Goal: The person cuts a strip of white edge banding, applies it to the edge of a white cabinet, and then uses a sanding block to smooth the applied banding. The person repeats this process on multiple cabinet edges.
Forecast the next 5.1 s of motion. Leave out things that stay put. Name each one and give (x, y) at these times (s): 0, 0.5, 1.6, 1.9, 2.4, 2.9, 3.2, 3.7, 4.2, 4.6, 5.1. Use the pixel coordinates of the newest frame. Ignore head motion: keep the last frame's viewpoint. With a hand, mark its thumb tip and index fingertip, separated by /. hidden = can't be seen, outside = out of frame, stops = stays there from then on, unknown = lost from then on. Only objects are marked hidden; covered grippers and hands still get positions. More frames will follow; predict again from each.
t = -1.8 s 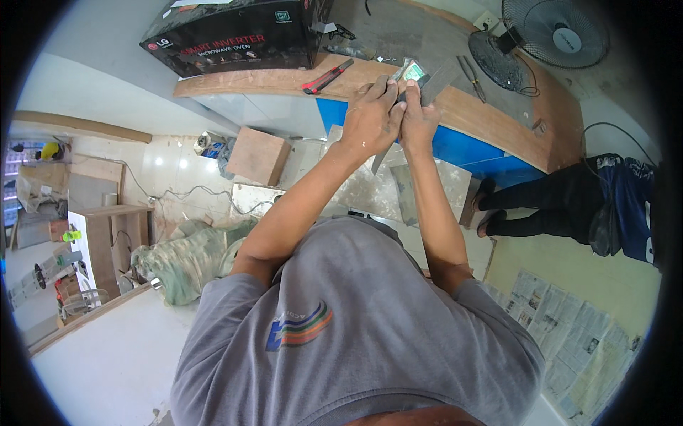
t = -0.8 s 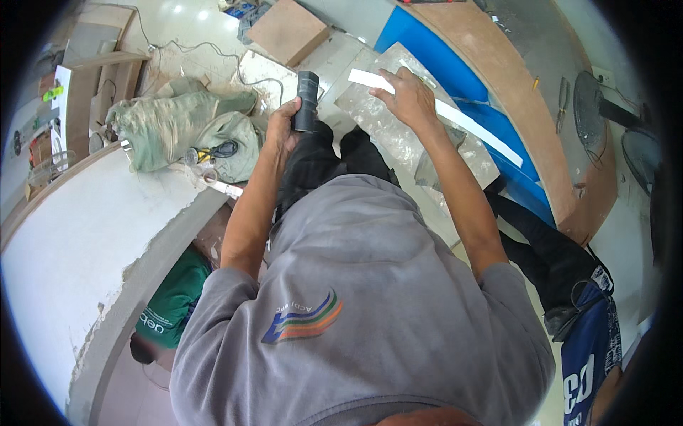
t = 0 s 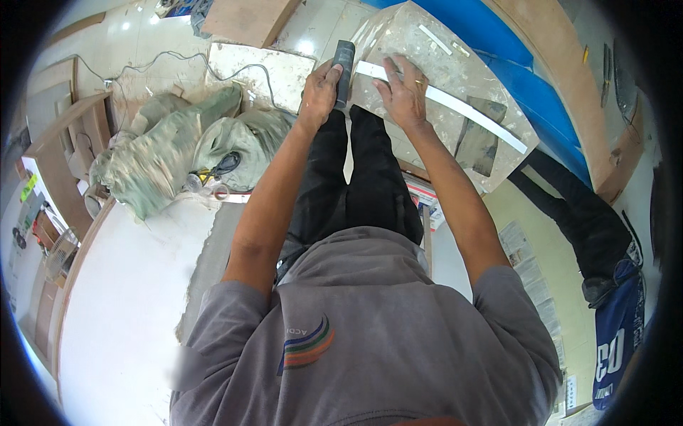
dark grey sanding block: (343, 72) (341, 82) (353, 67) (350, 77) (340, 49) (358, 57) (352, 67) (346, 51) (349, 77) (342, 91) (356, 64)
long white edge banding strip: (448, 101) (433, 120) (438, 115) stops
left hand: (339, 68)/(343, 64) (339, 78)/(345, 79) (350, 69)/(354, 77) (353, 70)/(352, 82) (335, 49)/(339, 58) (351, 69)/(353, 64) (347, 73)/(348, 72) (342, 57)/(347, 58) (347, 73)/(347, 76) (345, 75)/(343, 77) (352, 66)/(350, 79)
right hand: (376, 82)/(382, 59) (362, 85)/(363, 70) (368, 89)/(361, 77) (369, 88)/(361, 76) (366, 87)/(361, 75) stops

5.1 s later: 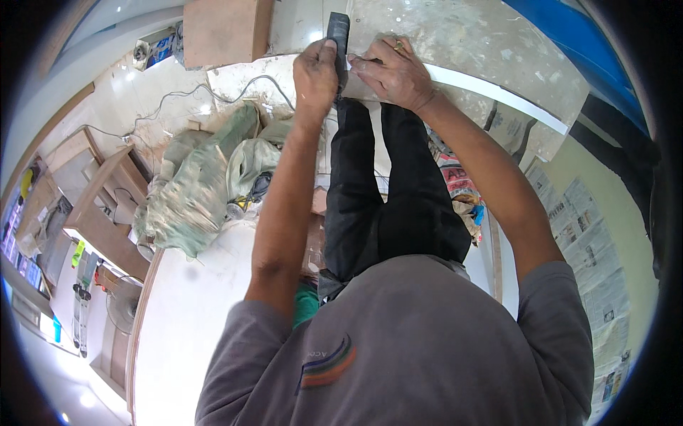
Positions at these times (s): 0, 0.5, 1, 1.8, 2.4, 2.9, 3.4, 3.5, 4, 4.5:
dark grey sanding block: (338, 50) (331, 78) (332, 62) (324, 69) (326, 67) (321, 79) (327, 67) (320, 82) (329, 60) (320, 78)
left hand: (333, 54)/(339, 70) (326, 51)/(330, 64) (329, 54)/(331, 68) (321, 54)/(321, 65) (323, 52)/(321, 63) (315, 57)/(317, 70) (322, 54)/(318, 66) (323, 55)/(318, 67) (324, 49)/(323, 62) (319, 53)/(317, 64)

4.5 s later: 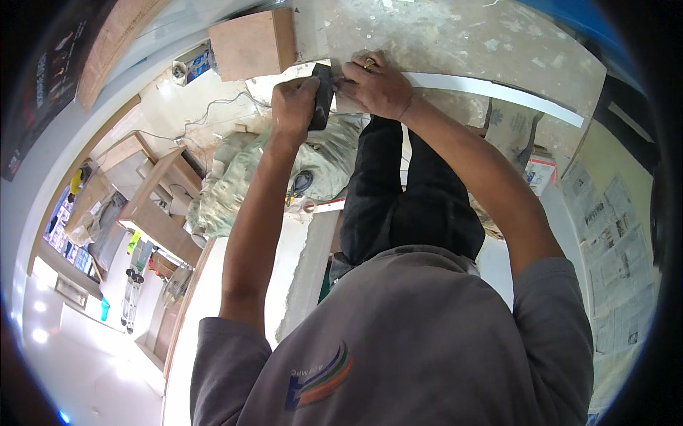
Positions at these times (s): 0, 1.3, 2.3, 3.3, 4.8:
dark grey sanding block: (321, 96) (322, 98) (329, 83) (317, 141) (71, 393)
left hand: (315, 74)/(318, 82) (318, 75)/(321, 80) (326, 89)/(326, 74) (317, 147)/(313, 135) (98, 417)/(68, 364)
right hand: (348, 95)/(342, 87) (346, 93)/(346, 88) (351, 88)/(345, 84) (365, 75)/(359, 61) (112, 380)/(92, 329)

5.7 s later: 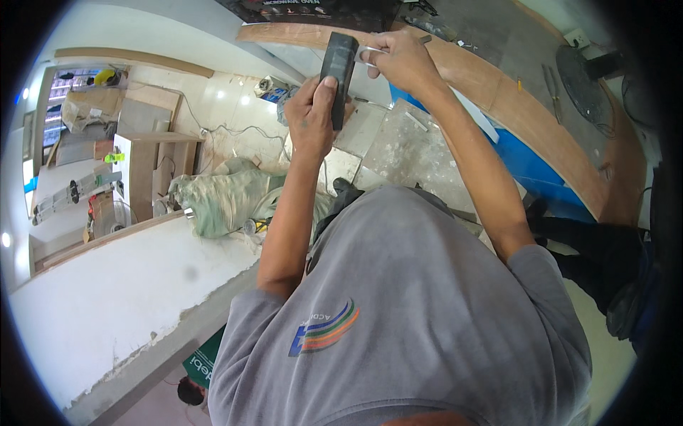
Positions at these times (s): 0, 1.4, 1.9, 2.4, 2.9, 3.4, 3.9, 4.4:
dark grey sanding block: (338, 77) (281, 84) (287, 81) (293, 85) (278, 86) (292, 67) (298, 72) (296, 76)
long white edge banding strip: (457, 97) (425, 102) (429, 107) (431, 114) (442, 107) (438, 106) (430, 112) (429, 110)
left hand: (330, 77)/(338, 85) (297, 79)/(306, 88) (299, 76)/(312, 84) (305, 80)/(316, 88) (288, 82)/(304, 92) (315, 68)/(329, 77) (313, 72)/(323, 81) (309, 76)/(318, 88)
right hand: (357, 77)/(358, 78) (320, 70)/(328, 70) (331, 73)/(335, 73) (333, 73)/(338, 74) (347, 63)/(352, 65) (341, 64)/(347, 67) (340, 67)/(345, 71) (337, 75)/(341, 79)

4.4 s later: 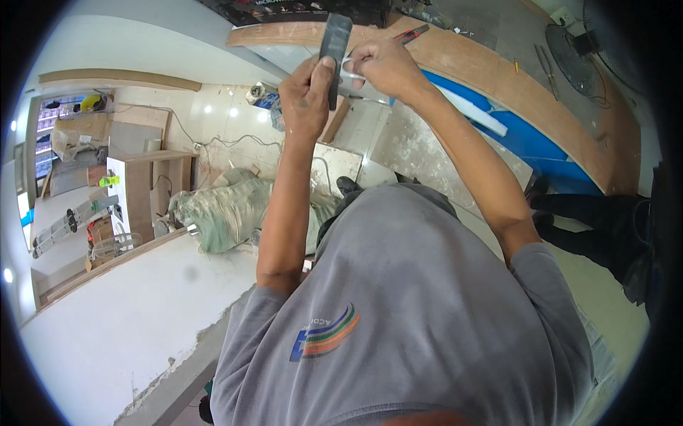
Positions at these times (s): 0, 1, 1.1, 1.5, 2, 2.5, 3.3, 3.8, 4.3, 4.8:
dark grey sanding block: (334, 56) (386, 109) (419, 119) (432, 144) (391, 139) (391, 139) hidden hidden hidden hidden
long white edge banding strip: (446, 95) (431, 53) (468, 94) (484, 77) (325, 45) (176, 35) hidden hidden hidden hidden
left hand: (325, 66)/(334, 79) (378, 120)/(374, 118) (408, 133)/(404, 120) (425, 150)/(432, 137) (381, 147)/(386, 131) (214, 90)/(210, 74) unknown
right hand: (351, 65)/(354, 70) (406, 31)/(402, 36) (416, 22)/(408, 24) (448, 8)/outside outside outside unknown

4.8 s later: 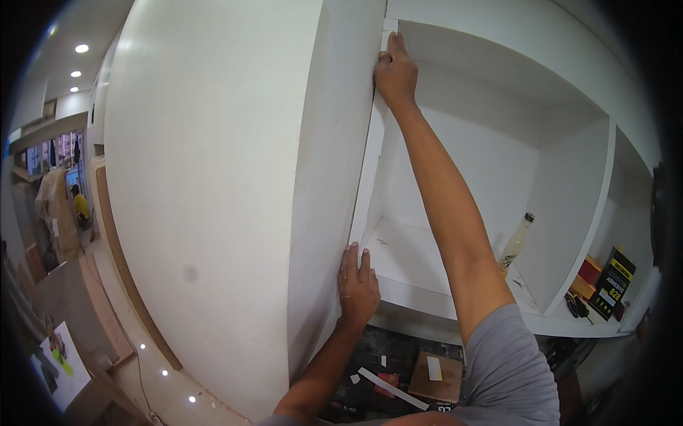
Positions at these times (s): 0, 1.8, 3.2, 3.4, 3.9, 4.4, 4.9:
long white edge banding strip: (371, 154) (359, 197) (369, 147) stops
left hand: (372, 274)/(365, 254) (372, 294)/(355, 265) unknown
right hand: (383, 54)/(391, 37) (384, 72)/(387, 55) (384, 57)/(385, 34) (385, 57)/(385, 36) (382, 57)/(386, 37) (388, 52)/(393, 50) (386, 48)/(395, 45)

